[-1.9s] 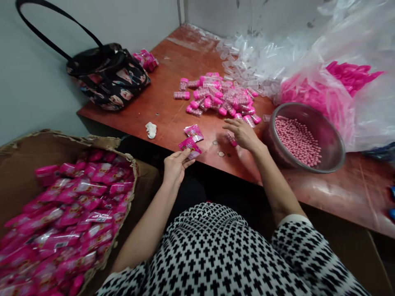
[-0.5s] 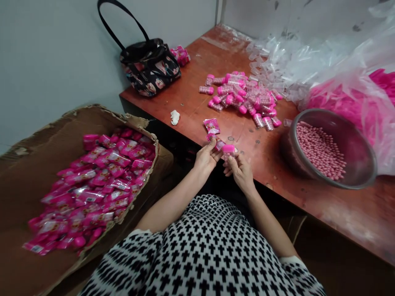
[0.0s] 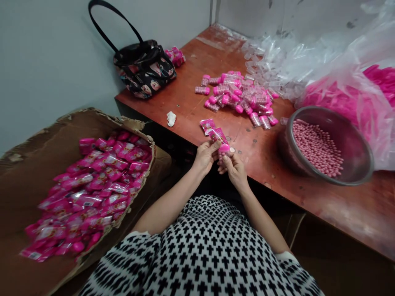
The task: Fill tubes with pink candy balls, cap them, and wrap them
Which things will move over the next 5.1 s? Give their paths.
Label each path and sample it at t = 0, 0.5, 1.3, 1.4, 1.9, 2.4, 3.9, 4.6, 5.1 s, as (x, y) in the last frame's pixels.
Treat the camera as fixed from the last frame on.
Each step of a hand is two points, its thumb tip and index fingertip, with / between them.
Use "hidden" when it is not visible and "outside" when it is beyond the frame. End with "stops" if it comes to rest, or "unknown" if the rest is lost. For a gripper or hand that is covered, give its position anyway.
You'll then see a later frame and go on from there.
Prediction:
pink printed wrapper sleeve: (218, 137) (224, 137) (171, 134) (127, 137) hidden hidden hidden hidden hidden
pink-capped candy tube: (223, 155) (225, 154) (179, 137) (133, 135) hidden hidden hidden hidden hidden
pink printed wrapper sleeve: (207, 126) (207, 126) (207, 126) (207, 126) (209, 126) (219, 135) (224, 133) (224, 136) (210, 139)
pink-capped candy tube: (255, 120) (255, 120) (255, 120) (255, 120) (255, 120) (255, 120) (227, 150) (228, 152) (215, 154)
left hand: (222, 141)/(221, 143) (228, 145)/(226, 149) (180, 143)/(188, 143) (162, 133)/(171, 130) (210, 129)/(211, 127) (220, 136)/(218, 135) (228, 137)/(225, 139) (230, 143)/(228, 145) (217, 148)/(219, 149)
right hand: (225, 156)/(223, 156) (227, 155)/(224, 156) (218, 151)/(221, 150) (221, 149)/(222, 150) (223, 144)/(223, 148) (225, 133)/(227, 129) (227, 152)/(224, 152) (229, 151)/(231, 151) (221, 156)/(224, 151)

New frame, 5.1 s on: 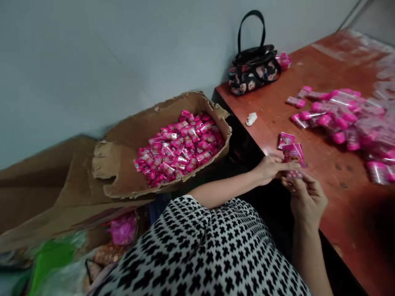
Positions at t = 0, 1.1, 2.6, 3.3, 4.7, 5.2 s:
pink printed wrapper sleeve: (286, 141) (290, 142) (302, 157) (317, 157) (323, 157) (320, 161)
pink-capped candy tube: (378, 173) (378, 173) (311, 177) (313, 174) (315, 178) (313, 182)
left hand: (304, 168)/(298, 170) (290, 144)/(294, 143) (307, 151)/(302, 154) (328, 162)/(314, 162) (329, 171)/(319, 174) (328, 175)/(317, 179)
right hand: (299, 178)/(303, 174) (309, 163)/(306, 165) (315, 181)/(315, 180) (312, 176)/(312, 175) (316, 177)/(313, 176) (316, 180)/(313, 179)

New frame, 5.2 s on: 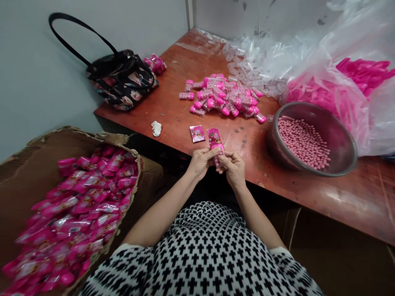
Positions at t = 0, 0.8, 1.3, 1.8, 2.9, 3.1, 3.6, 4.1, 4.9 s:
pink printed wrapper sleeve: (197, 133) (197, 133) (197, 133) (197, 133) (197, 133) (197, 133) (198, 132) (205, 131) (207, 144)
pink-capped candy tube: (260, 118) (260, 118) (260, 118) (260, 118) (260, 118) (260, 118) (260, 118) (260, 118) (248, 124)
left hand: (221, 149)/(220, 155) (222, 150)/(220, 155) (221, 150)/(220, 157) (223, 156)/(221, 162) (148, 143)/(144, 135) (160, 130)/(155, 123) (197, 135)/(195, 128) (207, 138)/(207, 130) (208, 143)/(205, 146)
right hand: (220, 156)/(221, 155) (219, 159)/(223, 156) (222, 159)/(225, 156) (221, 161)/(224, 159) (209, 156)/(211, 157) (209, 159)/(210, 162) (216, 149)/(216, 153) (214, 132)/(218, 125) (251, 130)/(245, 123)

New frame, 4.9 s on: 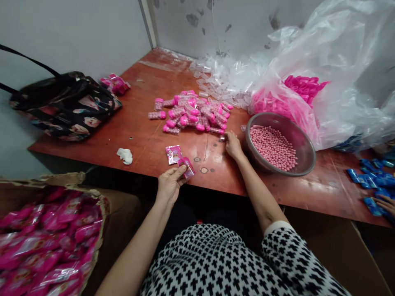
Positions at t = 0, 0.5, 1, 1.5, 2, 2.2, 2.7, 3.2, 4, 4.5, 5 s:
pink printed wrapper sleeve: (186, 168) (183, 170) (181, 169) (186, 168) (190, 164) (190, 165) (190, 166) (187, 169) (187, 176) hidden hidden
pink-capped candy tube: (225, 137) (222, 152) (199, 179) (196, 181) (198, 181) (198, 181) (198, 182) (196, 183) (192, 186) hidden hidden
left hand: (187, 166)/(185, 169) (181, 169)/(180, 172) (178, 166)/(178, 169) (183, 167)/(187, 170) (198, 170)/(197, 174) (197, 171)/(197, 175) (199, 173)/(199, 178) (195, 176)/(195, 178) (197, 186)/(197, 189) (162, 170)/(155, 159) (179, 162)/(182, 158)
right hand: (229, 142)/(222, 136) (219, 151)/(230, 152) (201, 182)/(204, 177) (197, 184)/(200, 179) (199, 182)/(201, 177) (199, 182)/(203, 175) (200, 184)/(205, 179) (199, 187)/(202, 180) (195, 188)/(201, 182) (194, 183)/(196, 183) (195, 167)/(198, 162)

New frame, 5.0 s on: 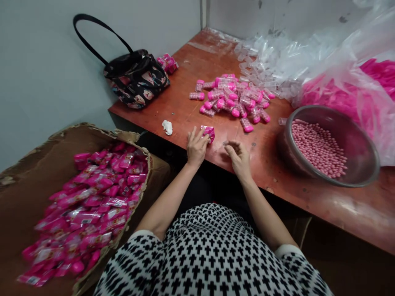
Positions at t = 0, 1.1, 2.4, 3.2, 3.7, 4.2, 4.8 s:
pink printed wrapper sleeve: (209, 134) (213, 150) (219, 152) (226, 147) (220, 147) (117, 153) hidden
pink-capped candy tube: (246, 125) (243, 131) (229, 166) (229, 169) (227, 160) (122, 149) hidden
left hand: (210, 140)/(213, 137) (214, 148)/(212, 152) (221, 149)/(219, 151) (232, 157)/(230, 160) (228, 156)/(227, 159) (143, 149)/(158, 137) (209, 139)/(212, 137)
right hand: (226, 147)/(228, 143) (247, 132)/(244, 129) (231, 169)/(232, 165) (233, 167)/(231, 167) (233, 166)/(232, 161) (229, 158)/(229, 159) (225, 147)/(225, 147)

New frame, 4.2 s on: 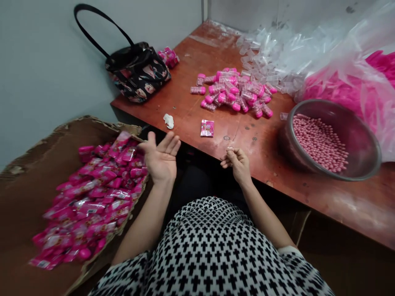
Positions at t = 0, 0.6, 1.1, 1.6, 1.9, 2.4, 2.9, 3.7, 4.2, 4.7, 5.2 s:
pink printed wrapper sleeve: (207, 128) (208, 127) (224, 141) (217, 145) (217, 143) (210, 141) (215, 140) (222, 134) (223, 137) (224, 140) (224, 143)
pink-capped candy tube: hidden hidden hidden (253, 120) (251, 128) (249, 129) (225, 151) (227, 152) (227, 153) stops
pink-capped candy tube: hidden hidden hidden (247, 127) (236, 146) stops
left hand: (144, 139)/(159, 129) (210, 134)/(212, 131) (225, 141)/(224, 142) (220, 142)/(217, 145) (217, 141)/(215, 144) (209, 137)/(210, 140) (214, 135)/(214, 139) (229, 142)/(226, 146) (229, 146)/(228, 150) (229, 149)/(228, 154) (229, 150)/(228, 157)
right hand: (229, 151)/(228, 152) (225, 141)/(225, 141) (226, 137)/(226, 131) (253, 122)/(248, 121) (267, 129)/(264, 121) (246, 127)/(250, 132) (226, 153)/(229, 153) (228, 152)/(229, 154) (227, 154)/(230, 153) (227, 156)/(229, 156) (228, 154)/(232, 156)

